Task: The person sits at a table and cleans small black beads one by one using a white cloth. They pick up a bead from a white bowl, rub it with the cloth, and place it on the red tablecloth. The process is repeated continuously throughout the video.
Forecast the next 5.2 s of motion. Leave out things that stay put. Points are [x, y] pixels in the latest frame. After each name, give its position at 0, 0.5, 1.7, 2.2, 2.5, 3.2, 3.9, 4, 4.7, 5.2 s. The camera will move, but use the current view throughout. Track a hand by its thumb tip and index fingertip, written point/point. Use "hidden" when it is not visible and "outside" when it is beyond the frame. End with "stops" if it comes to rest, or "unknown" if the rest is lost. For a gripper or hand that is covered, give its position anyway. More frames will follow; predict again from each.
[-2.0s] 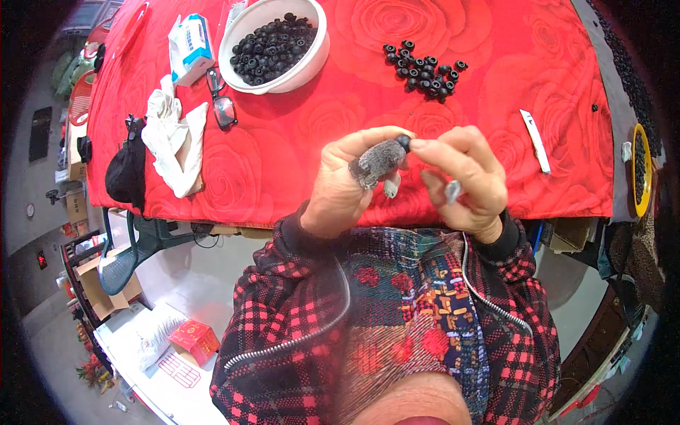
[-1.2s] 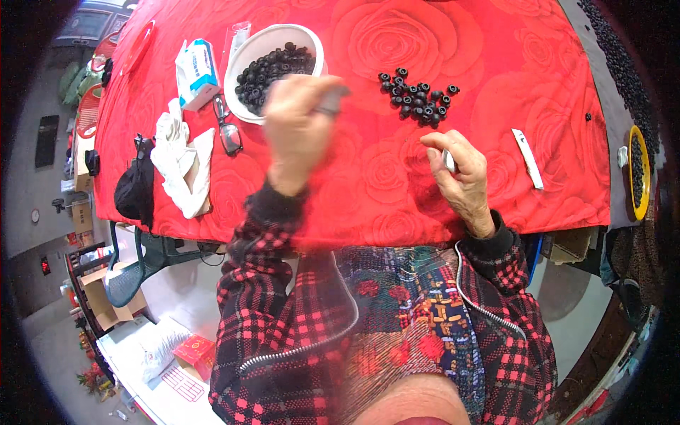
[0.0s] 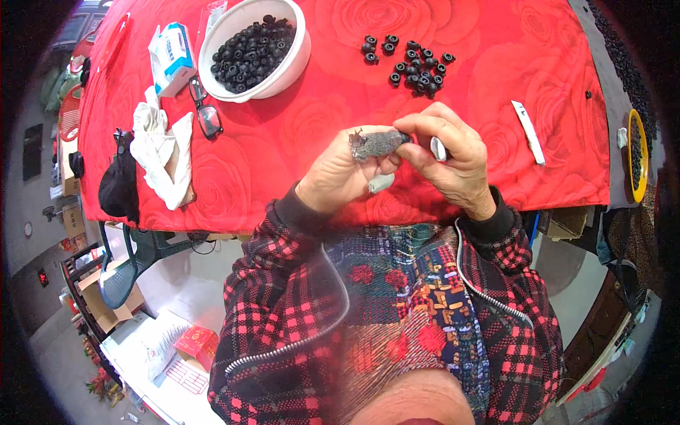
small blade with white handle: [438, 149] [450, 193] [423, 145] [420, 143] [417, 142] [429, 137] [429, 200] [447, 189] [419, 139] [418, 139]
small black bead: [405, 138] [407, 149] [414, 156] [412, 154] [410, 151] [405, 133] [406, 155] stops
left hand: [370, 125]/[397, 131] [389, 158]/[407, 144] [396, 159]/[413, 149] [394, 159]/[411, 149] [391, 153]/[407, 143] [391, 147]/[396, 123] [390, 157]/[411, 145] [389, 157]/[411, 147] [389, 152]/[409, 147] [388, 151]/[409, 147]
right hand: [403, 154]/[402, 126] [410, 165]/[416, 145] [426, 150]/[422, 142] [423, 148]/[420, 139] [420, 151]/[415, 143] [397, 147]/[404, 129] [415, 177]/[413, 143] [424, 185]/[425, 145] [423, 148]/[418, 135] [423, 149]/[417, 134]

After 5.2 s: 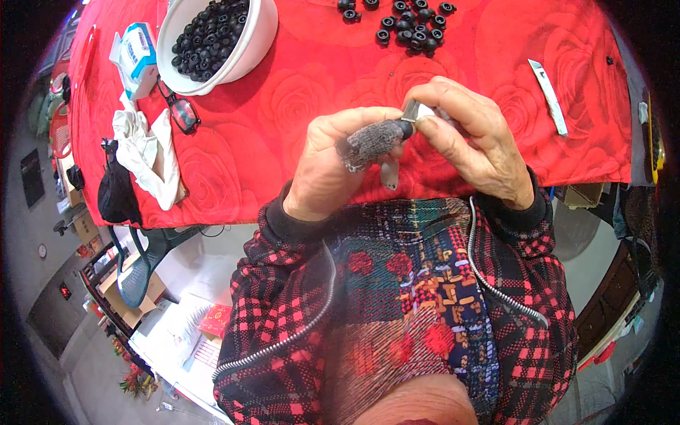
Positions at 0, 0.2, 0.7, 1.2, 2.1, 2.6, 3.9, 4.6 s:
small blade with white handle: [416, 110] [416, 110] [415, 108] [415, 112] [451, 115] [447, 197] [445, 112] [439, 173]
small black bead: [406, 129] [405, 127] [404, 128] [403, 128] [393, 114] [401, 130] [399, 122] [402, 155]
right hand: [423, 122]/[414, 104] [422, 122]/[412, 102] [420, 120]/[413, 104] [422, 123]/[415, 107] [426, 131]/[417, 98] [415, 164]/[419, 137] [425, 129]/[423, 108] [410, 168]/[401, 141]

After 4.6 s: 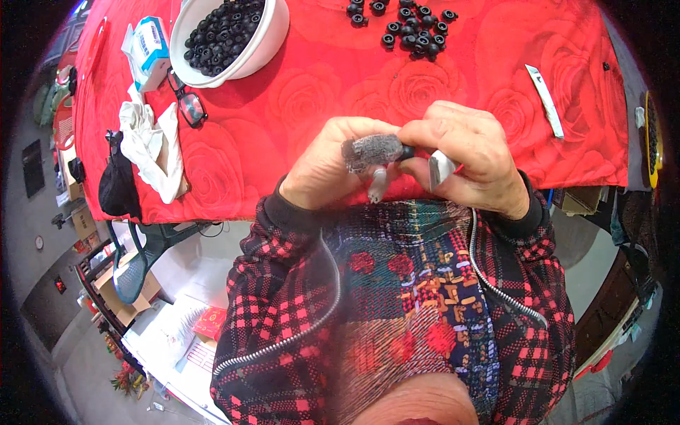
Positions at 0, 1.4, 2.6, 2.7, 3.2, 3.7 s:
small blade with white handle: [440, 168] [419, 111] [416, 108] [415, 108] [407, 129] [416, 139]
small black bead: [405, 151] [405, 125] [403, 121] [403, 121] [392, 112] [394, 113]
left hand: [385, 136]/[405, 140] [377, 126]/[406, 112] [379, 120]/[400, 106] [381, 123]/[401, 108] [374, 115]/[395, 103] [379, 121]/[399, 108]
right hand: [412, 163]/[405, 136] [425, 120]/[421, 108] [423, 115]/[419, 105] [423, 114]/[419, 104] [417, 140]/[413, 131] [410, 151]/[406, 105]

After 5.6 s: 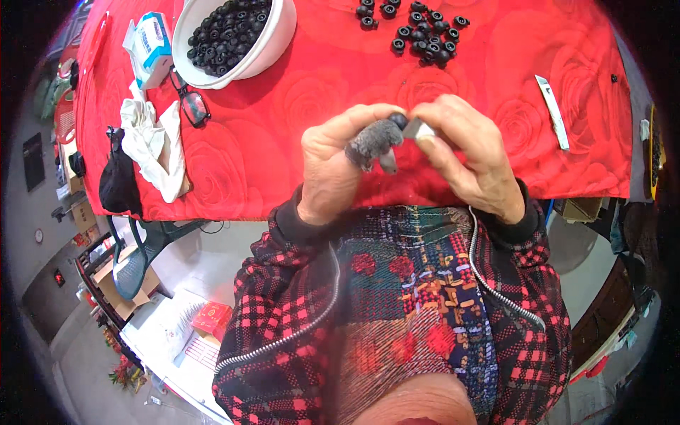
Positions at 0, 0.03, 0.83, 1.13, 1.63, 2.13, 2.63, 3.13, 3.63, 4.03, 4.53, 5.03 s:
small blade with white handle: [419, 130] [424, 133] [446, 182] [454, 191] [429, 122] [423, 125] [422, 127] [422, 122] [417, 133] [447, 138] [449, 155] [441, 169]
small black bead: [397, 121] [399, 123] [415, 168] [415, 145] [409, 138] [409, 136] [408, 133] [409, 135] [406, 131] [404, 126] [402, 135] [399, 124]
left hand: [384, 135]/[396, 115] [384, 135]/[395, 114] [390, 154]/[414, 162] [385, 141]/[413, 130] [395, 145]/[410, 127] [397, 146]/[412, 128] [397, 145]/[412, 127] [397, 144]/[414, 126] [389, 129]/[405, 115] [388, 133]/[404, 112] [378, 147]/[401, 117] [373, 131]/[393, 110]
right hand: [428, 139]/[420, 117] [432, 140]/[424, 119] [425, 181]/[406, 147] [425, 169]/[425, 137] [438, 128]/[430, 112] [432, 128]/[425, 119] [429, 131]/[425, 120] [431, 126]/[426, 116] [426, 141]/[422, 132] [428, 153]/[425, 114] [431, 173]/[430, 128] [424, 182]/[419, 128]

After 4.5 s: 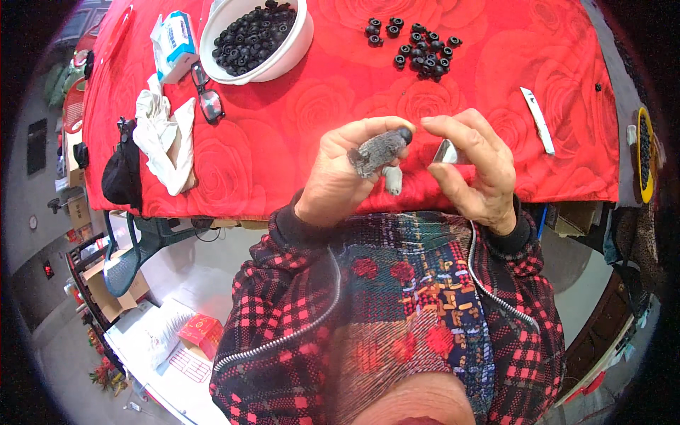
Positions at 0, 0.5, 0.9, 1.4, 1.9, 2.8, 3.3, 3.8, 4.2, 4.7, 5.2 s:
small blade with white handle: [445, 153] [438, 164] [420, 163] [435, 161] [416, 126] [415, 150] [456, 126] [455, 116] [457, 117] [450, 149] [448, 161]
small black bead: [404, 135] [401, 127] [397, 136] [398, 133] [404, 140] [410, 148] hidden hidden hidden hidden hidden
small black bead: [399, 62] [399, 62] [399, 62] [399, 62] [399, 62] [399, 62] [399, 62] [399, 62] [408, 61] [415, 144] [413, 159]
left hand: [382, 143]/[403, 121] [378, 131]/[396, 115] [383, 140]/[398, 119] [383, 145]/[398, 122] [384, 145]/[403, 126] [401, 169]/[415, 149] [225, 66]/[233, 34] [395, 69]/[391, 55] [409, 71]/[408, 59] [385, 131]/[409, 136] [383, 137]/[408, 153]
right hand: [430, 171]/[429, 127] [423, 180]/[420, 125] [416, 177]/[405, 126] [426, 176]/[424, 125] [420, 140]/[416, 110] [412, 166]/[411, 130] [440, 124]/[448, 104] [450, 120]/[454, 102] [450, 119]/[454, 102] [413, 158]/[416, 131] [406, 175]/[409, 148]

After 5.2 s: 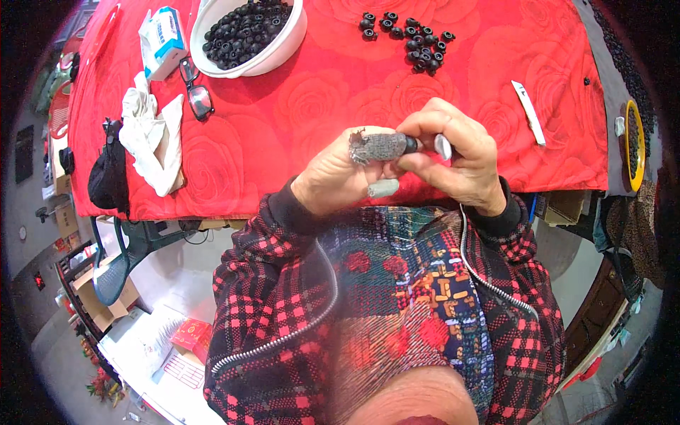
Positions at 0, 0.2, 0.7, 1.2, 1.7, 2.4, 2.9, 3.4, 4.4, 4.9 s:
small blade with white handle: [443, 147] [451, 142] [456, 162] [451, 185] [433, 118] [425, 122] [422, 124] [426, 115] [417, 113] [423, 110]
small black bead: [410, 145] [412, 148] [415, 136] [412, 131] [414, 131] [415, 129] [413, 130] [405, 118] stops
left hand: [378, 125]/[403, 140] [385, 137]/[407, 148] [391, 132]/[415, 133] [391, 133]/[414, 124] [396, 136]/[409, 119] [394, 133]/[410, 122] [395, 131]/[409, 124] [385, 126]/[404, 112] [381, 122]/[402, 114] [383, 121]/[403, 114]
right hand: [402, 162]/[405, 135] [409, 163]/[407, 140] [406, 156]/[411, 121] [411, 155]/[421, 131] [434, 131]/[427, 114] [430, 132]/[426, 115] [423, 145]/[419, 127] [425, 123]/[421, 107] stops

